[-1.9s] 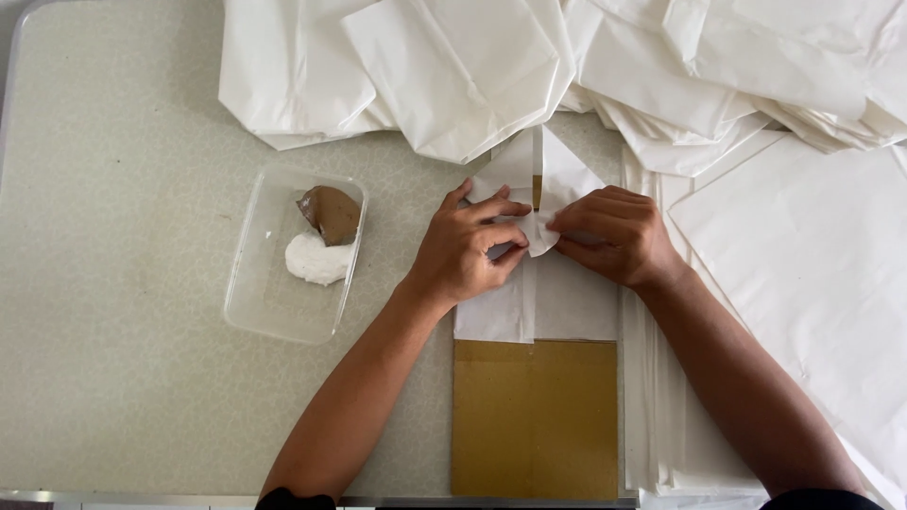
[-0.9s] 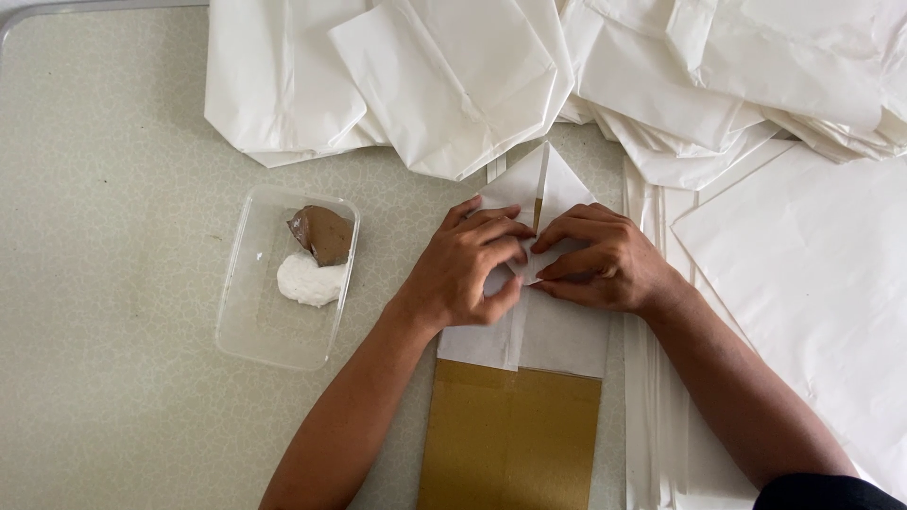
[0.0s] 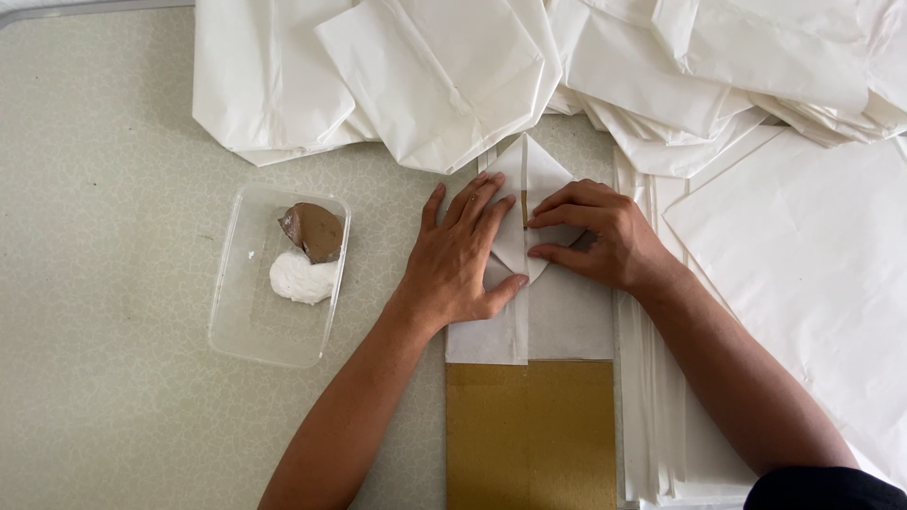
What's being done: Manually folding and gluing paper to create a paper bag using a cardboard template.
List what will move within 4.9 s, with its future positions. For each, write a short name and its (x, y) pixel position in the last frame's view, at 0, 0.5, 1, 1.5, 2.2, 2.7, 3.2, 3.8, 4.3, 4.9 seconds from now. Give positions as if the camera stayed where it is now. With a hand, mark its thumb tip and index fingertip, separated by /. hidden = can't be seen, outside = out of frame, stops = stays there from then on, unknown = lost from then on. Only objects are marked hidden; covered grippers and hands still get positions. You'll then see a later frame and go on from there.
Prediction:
brown glue spreader: (313, 231) (313, 231) (313, 231) (313, 231) (313, 231) (313, 231) (299, 234) (279, 267) (424, 141) (550, 166)
left hand: (524, 282)/(512, 201) (512, 248)/(511, 200) (511, 258)/(512, 205) (511, 258)/(512, 207) (522, 280)/(525, 207) (529, 275)/(522, 190) (538, 274)/(542, 204) (547, 260)/(543, 209) (531, 280)/(503, 183) (534, 282)/(510, 194)
right hand: (532, 249)/(532, 227) (528, 252)/(528, 220) (523, 253)/(525, 171) (502, 221)/(515, 139) (525, 273)/(530, 169) (415, 266)/(407, 226) (343, 248)/(323, 219) (311, 263)/(302, 256) (453, 161)/(458, 150) (574, 176)/(567, 167)

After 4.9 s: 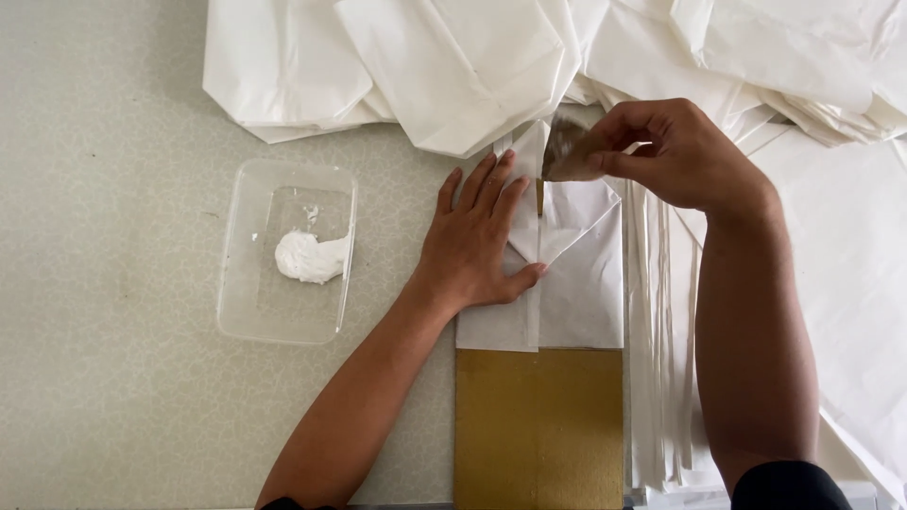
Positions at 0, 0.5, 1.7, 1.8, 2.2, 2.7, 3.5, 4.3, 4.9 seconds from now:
brown glue spreader: (567, 150) (571, 206) (565, 251) (577, 227) (544, 229) (559, 292) (557, 236) (560, 246) (554, 267)
left hand: (544, 269)/(523, 180) (545, 270)/(537, 184) (519, 240)/(534, 188) (518, 241)/(534, 188) stops
right hand: (589, 161)/(583, 152) (606, 212)/(580, 192) (562, 251)/(562, 236) (564, 223)/(578, 208) (566, 242)/(567, 237) (572, 300)/(569, 300) (570, 222)/(572, 199) (569, 224)/(575, 211) (549, 246)/(562, 229)

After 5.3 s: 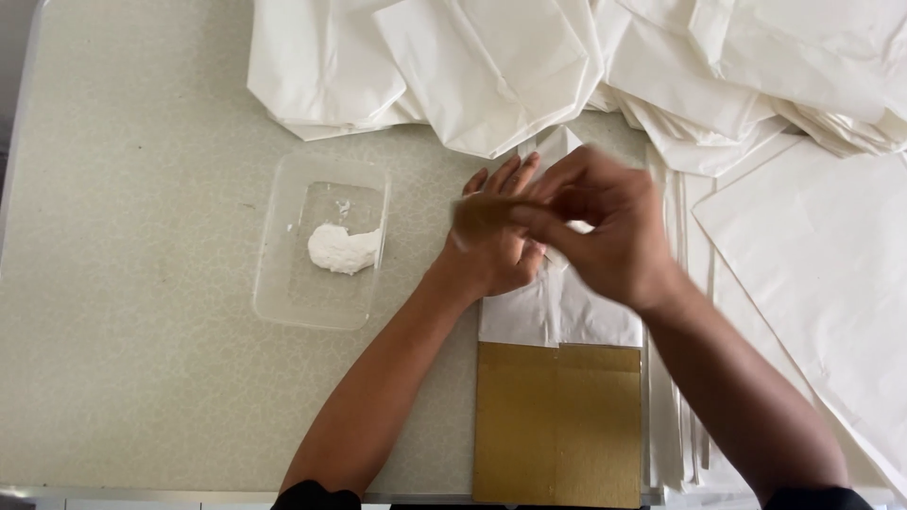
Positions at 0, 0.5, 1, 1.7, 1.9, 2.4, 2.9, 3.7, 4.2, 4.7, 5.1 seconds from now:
white paper bag: (561, 266) (561, 266) (561, 266) (561, 266) (561, 264) (559, 273) (560, 284) (557, 288) (561, 288) (551, 290) (554, 277)
brown glue spreader: (485, 217) (364, 206) stops
left hand: (540, 244)/(562, 178) (541, 238)/(566, 190) (543, 216)/(556, 183) (542, 216)/(548, 184) (541, 218)/(547, 188) (539, 236)/(544, 198) (539, 244)/(538, 163) (542, 248)/(543, 179) (553, 226)/(561, 175) (523, 194)/(536, 187) (529, 197)/(536, 187)
right hand: (509, 221)/(522, 197) (412, 221)/(394, 230) (622, 158)/(634, 130) (599, 161)/(608, 148) (576, 163)/(597, 149) (583, 199)/(589, 149) (582, 196)/(583, 161) (575, 195)/(577, 175) (577, 198)/(591, 182) (568, 199)/(574, 187) (579, 195)/(576, 183)

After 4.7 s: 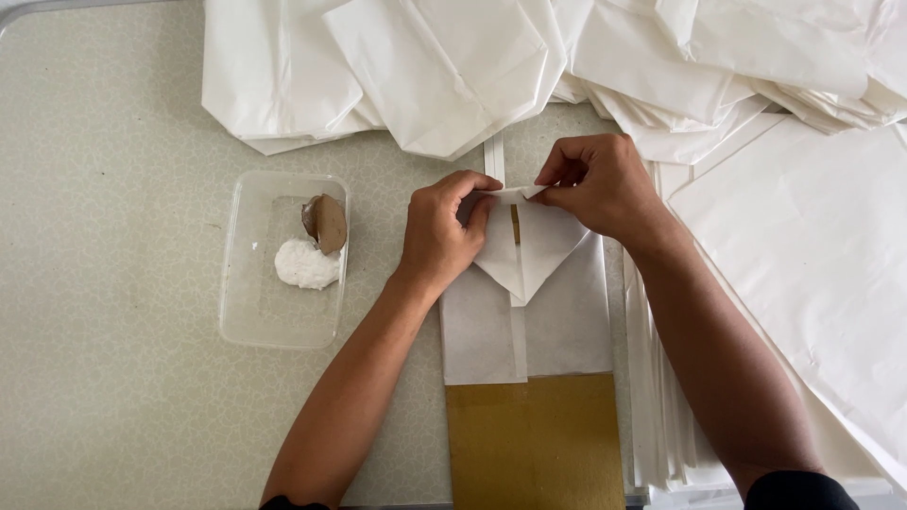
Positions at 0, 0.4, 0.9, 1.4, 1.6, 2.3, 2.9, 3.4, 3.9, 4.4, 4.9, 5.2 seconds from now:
left hand: (489, 197)/(501, 189) (496, 200)/(502, 188) (498, 199)/(505, 197) (494, 205)/(506, 202) (485, 207)/(503, 210) (488, 225)/(508, 227) (501, 251)/(512, 229) (506, 243)/(514, 236) (512, 244)/(513, 237) (510, 241)/(520, 221) (516, 241)/(510, 240) (505, 254)/(514, 233)
right hand: (537, 199)/(543, 185) (548, 194)/(545, 182) (538, 198)/(534, 188) (534, 205)/(530, 198) (545, 211)/(533, 209) (555, 290)/(536, 226) (534, 259)/(529, 246) (539, 249)/(538, 248) (532, 242)/(534, 231) (533, 237)/(527, 225) (533, 240)/(534, 239) (538, 236)/(535, 233)

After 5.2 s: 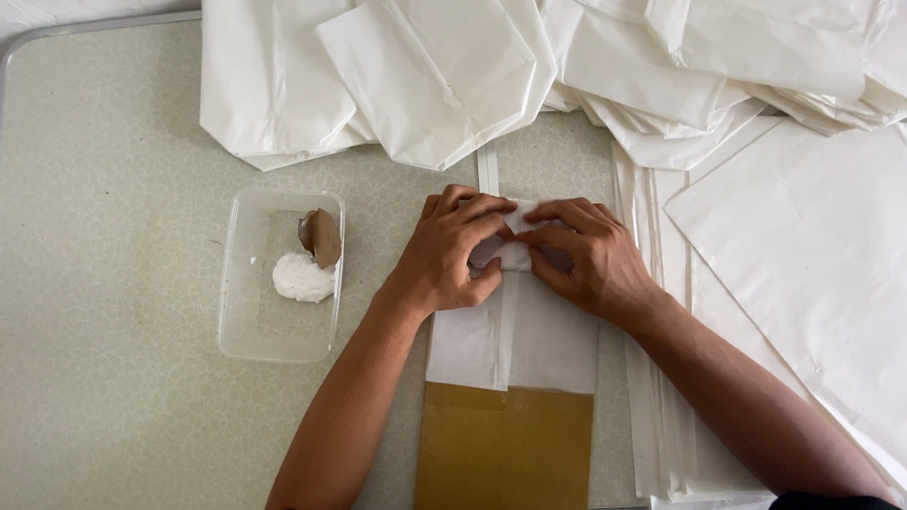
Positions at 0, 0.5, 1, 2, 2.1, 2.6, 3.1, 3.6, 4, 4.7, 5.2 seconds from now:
white paper bag: (513, 296) (533, 285) (534, 286) (534, 286) (533, 286) (534, 285) (534, 285) (536, 288) (533, 286) (531, 287) (524, 302)
golden cardboard template: (505, 452) (545, 445) (546, 445) (546, 445) (546, 445) (546, 445) (546, 445) (546, 445) (546, 457) (542, 459) (525, 469)
left hand: (500, 265)/(508, 245) (490, 259)/(514, 208) (490, 259)/(511, 226) (476, 267)/(515, 234) (474, 269)/(516, 233) (477, 273)/(521, 226) (477, 275)/(516, 228) (506, 274)/(508, 236) (514, 265)/(506, 238) (503, 210)/(492, 191) (527, 223)/(495, 197)
right hand: (532, 247)/(529, 244) (541, 232)/(534, 230) (544, 241)/(527, 235) (546, 238)/(532, 232) (546, 240)/(530, 232) (546, 240)/(530, 231) (531, 253)/(524, 231) (522, 271)/(520, 231) (537, 271)/(527, 235) (538, 214)/(543, 161) (536, 245)/(534, 199)

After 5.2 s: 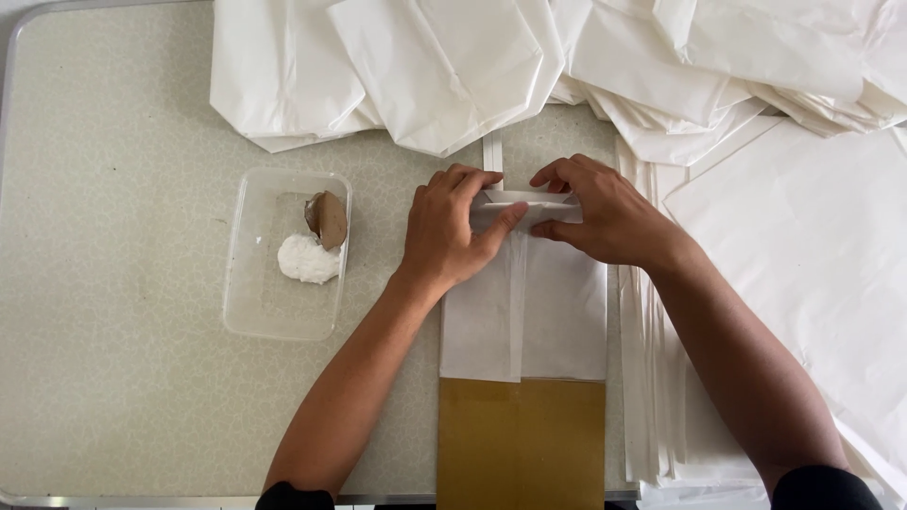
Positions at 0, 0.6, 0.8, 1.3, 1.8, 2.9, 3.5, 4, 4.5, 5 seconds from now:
white paper bag: (524, 288) (521, 305) (520, 310) (523, 303) (532, 273) (532, 200) (534, 209) (555, 247) (523, 279) (529, 300)
golden cardboard template: (520, 446) (520, 450) (521, 450) (523, 449) (521, 439) (504, 373) (514, 385) (573, 425) (524, 437) (531, 444)
left hand: (530, 209)/(499, 184) (511, 213)/(500, 217) (511, 222)/(512, 231) (496, 214)/(495, 234) (525, 243)/(510, 209) (514, 231)/(494, 185) (521, 215)/(509, 186) (509, 202)/(497, 196) (492, 192)/(498, 190) (507, 204)/(509, 210)
right hand: (537, 233)/(537, 187) (530, 218)/(537, 229) (524, 219)/(524, 236) (529, 204)/(534, 228) (535, 228)/(544, 192) (557, 208)/(597, 100) (555, 192)/(589, 124) (574, 142)/(580, 149) (544, 188)/(546, 204) (532, 200)/(530, 218)

